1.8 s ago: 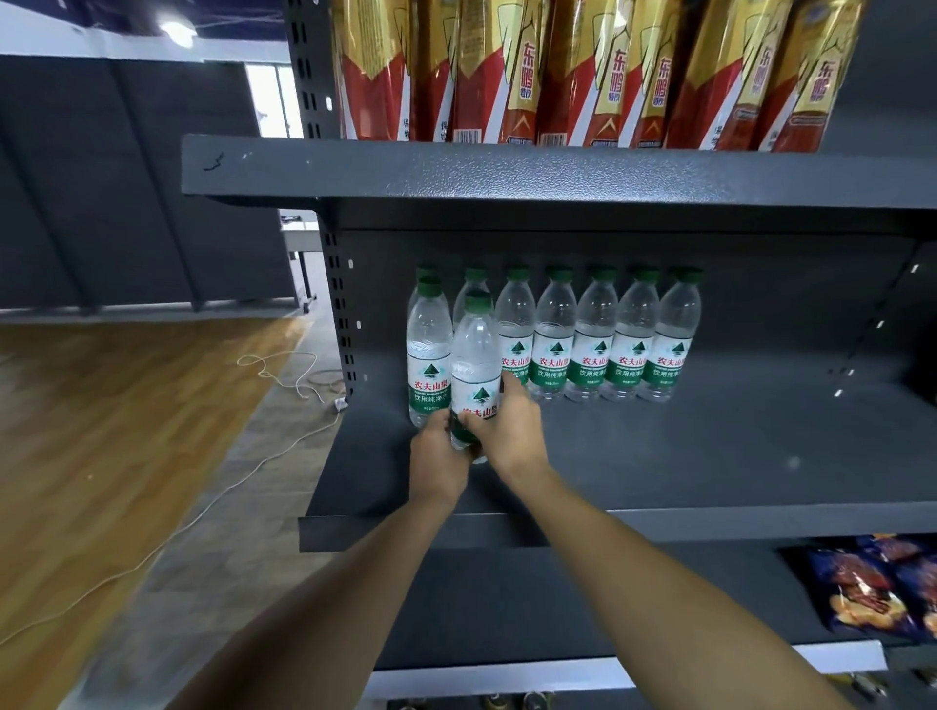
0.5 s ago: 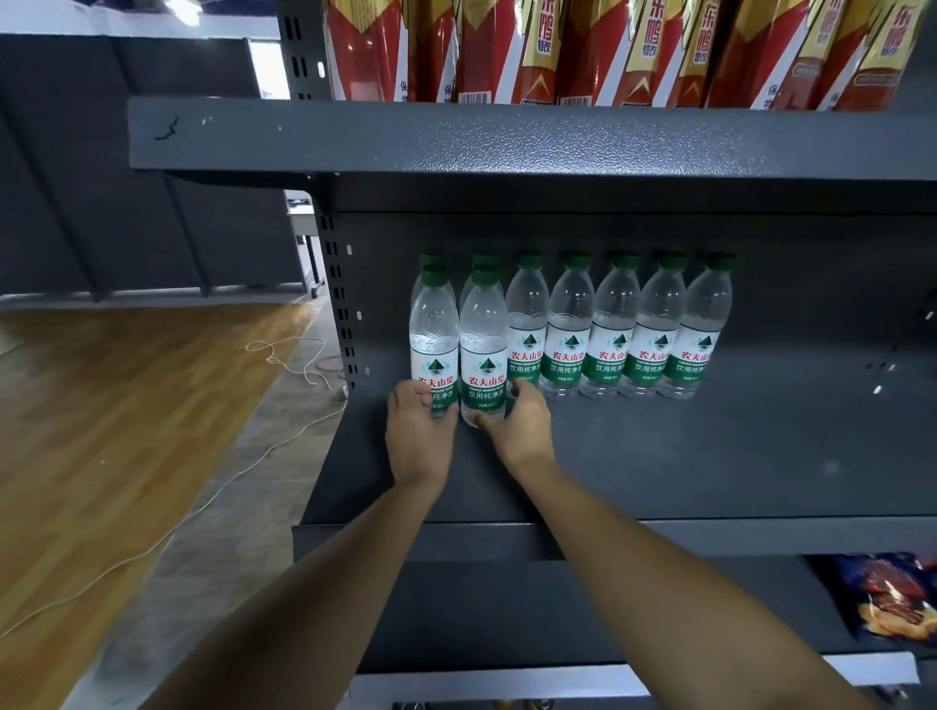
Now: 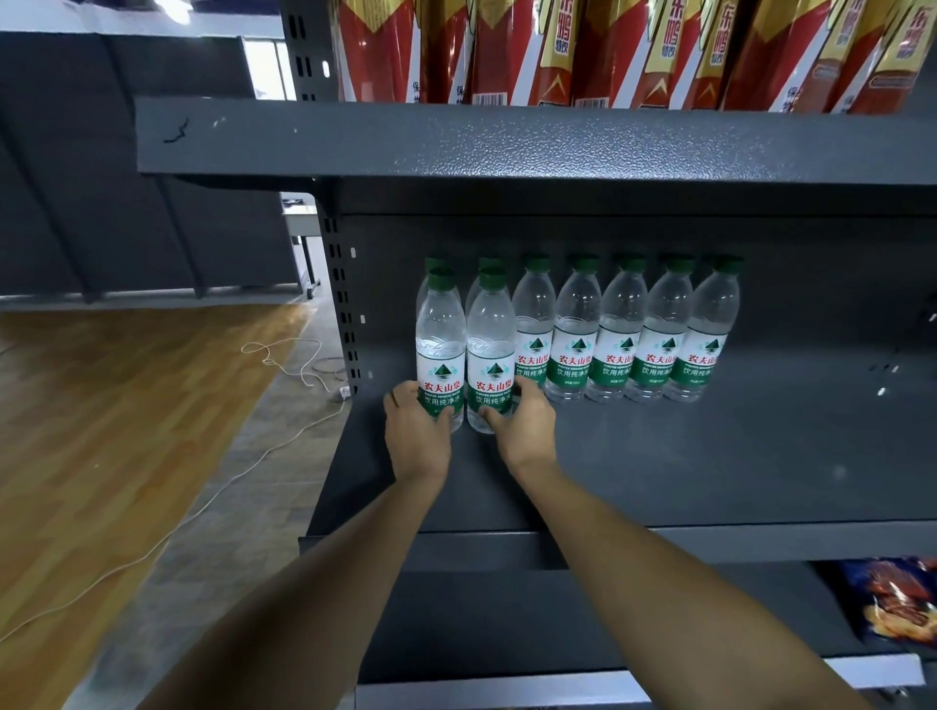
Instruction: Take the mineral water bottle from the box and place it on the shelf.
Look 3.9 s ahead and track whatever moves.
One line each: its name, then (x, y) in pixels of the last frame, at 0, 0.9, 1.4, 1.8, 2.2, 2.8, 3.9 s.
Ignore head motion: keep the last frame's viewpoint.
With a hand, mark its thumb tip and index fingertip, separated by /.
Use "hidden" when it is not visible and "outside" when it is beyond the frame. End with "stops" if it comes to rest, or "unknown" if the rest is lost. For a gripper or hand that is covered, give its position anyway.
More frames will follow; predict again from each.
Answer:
left hand: (449, 410)/(418, 388) (458, 436)/(430, 421) (436, 634)/(421, 612) outside outside outside outside
right hand: (484, 409)/(505, 381) (481, 429)/(512, 406) (489, 589)/(515, 550) outside outside outside outside

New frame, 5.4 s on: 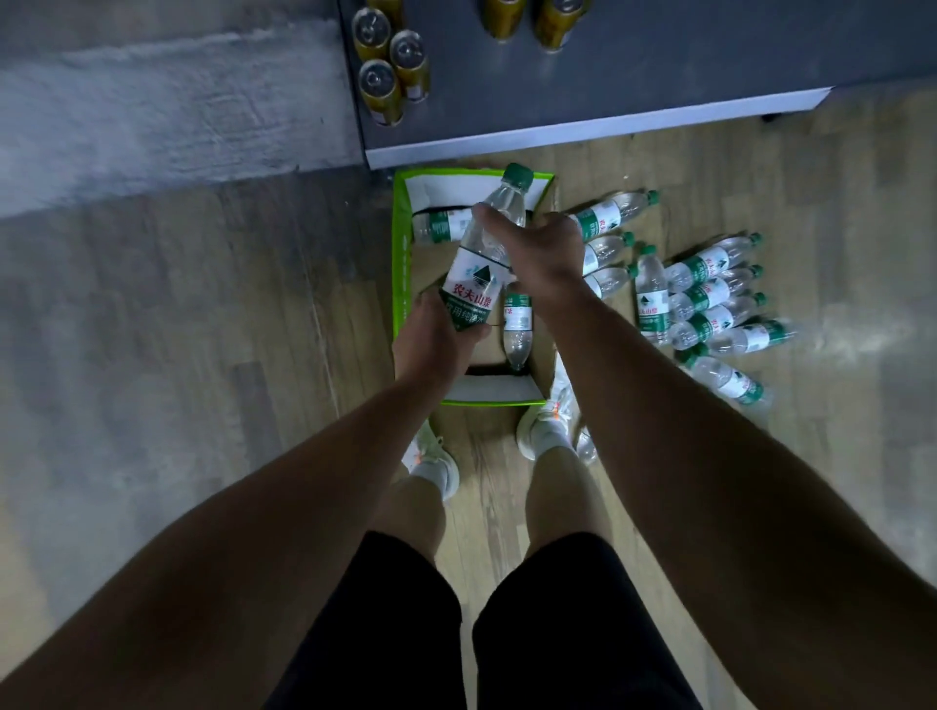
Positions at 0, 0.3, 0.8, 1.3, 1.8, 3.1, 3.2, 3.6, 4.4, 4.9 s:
clear water bottle with green cap and green-white label: (483, 261) (495, 176) hidden hidden hidden hidden hidden hidden hidden hidden
left hand: (491, 327)/(451, 300) (502, 292)/(437, 239) unknown
right hand: (475, 201)/(500, 232) (449, 111)/(521, 126) unknown

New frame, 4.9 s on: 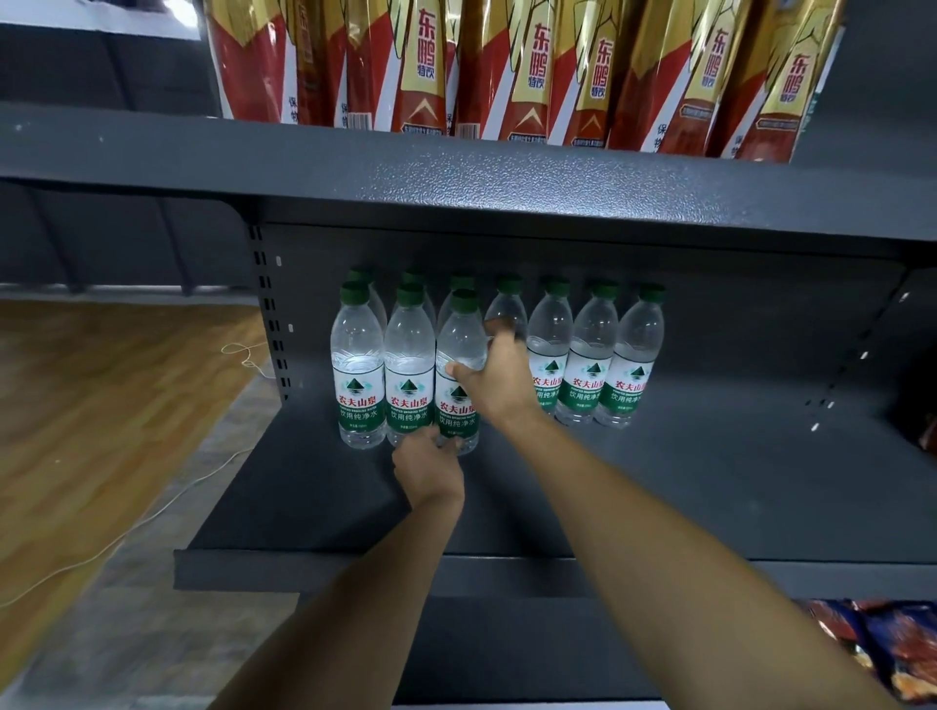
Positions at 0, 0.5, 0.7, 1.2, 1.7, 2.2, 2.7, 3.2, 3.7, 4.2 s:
left hand: (454, 442)/(450, 445) (456, 437)/(448, 437) (442, 436)/(450, 431) (414, 500)/(429, 481) outside outside outside outside outside outside
right hand: (449, 364)/(484, 331) (450, 361)/(486, 324) (448, 361)/(480, 331) (424, 421)/(446, 404) outside outside outside outside outside outside

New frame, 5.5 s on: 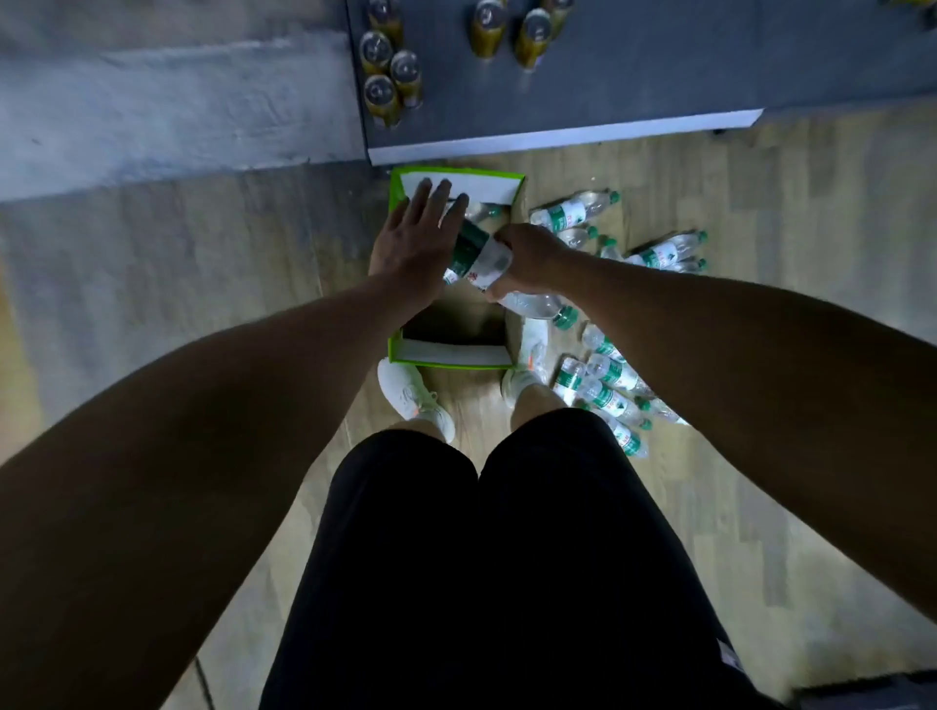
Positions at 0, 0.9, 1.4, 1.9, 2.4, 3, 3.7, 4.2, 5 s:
clear water bottle with green cap and green-white label: (501, 272) outside hidden hidden hidden hidden hidden hidden hidden
left hand: (437, 264)/(456, 189) (404, 126)/(349, 58) outside unknown
right hand: (486, 302)/(496, 254) outside/(458, 1) unknown

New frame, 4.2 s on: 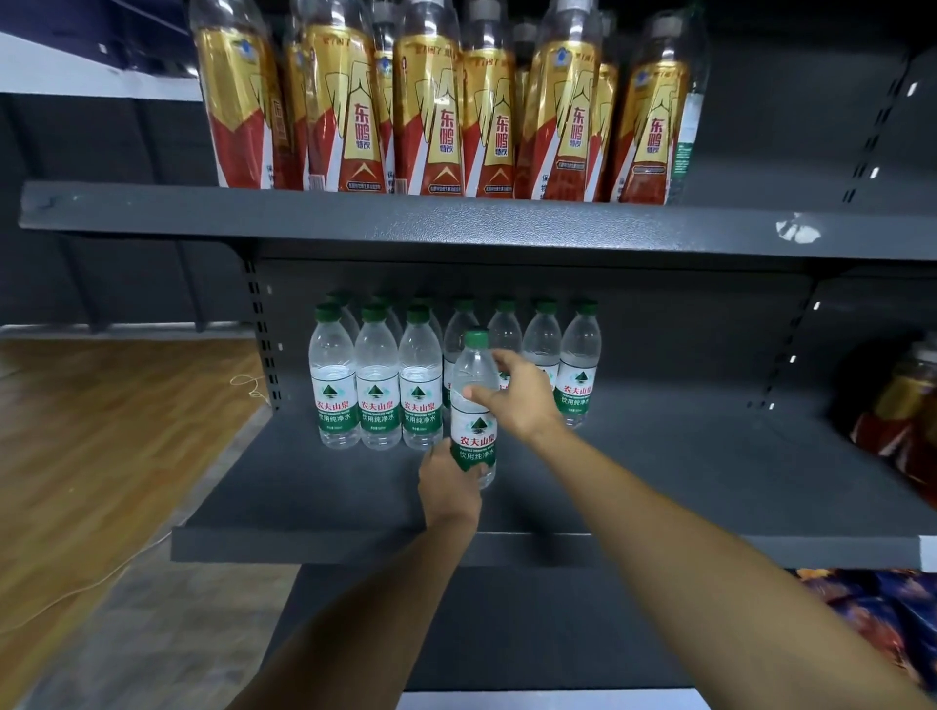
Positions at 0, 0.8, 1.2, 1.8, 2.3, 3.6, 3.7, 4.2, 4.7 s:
clear water bottle with green cap and green-white label: (474, 410) (461, 387) (462, 384) (466, 382) (479, 391) stops
left hand: (486, 467)/(465, 447) (465, 436)/(454, 438) (466, 429)/(454, 430) (443, 429)/(435, 420) (388, 472)/(380, 455) outside outside outside outside
right hand: (467, 389)/(493, 350) (456, 362)/(483, 338) (454, 359)/(481, 334) (452, 366)/(484, 357) (403, 431)/(448, 411) outside outside outside outside

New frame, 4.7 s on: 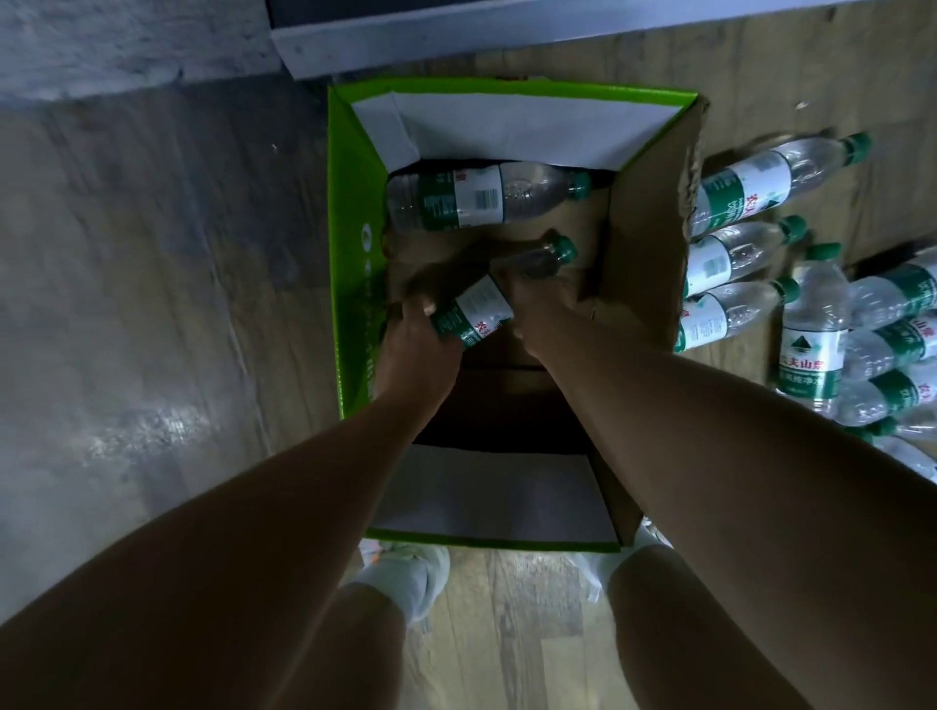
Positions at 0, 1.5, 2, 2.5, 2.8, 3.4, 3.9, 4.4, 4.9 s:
clear water bottle with green cap and green-white label: (493, 297) outside hidden hidden hidden hidden hidden hidden hidden
left hand: (448, 333)/(427, 301) outside/(400, 631) unknown

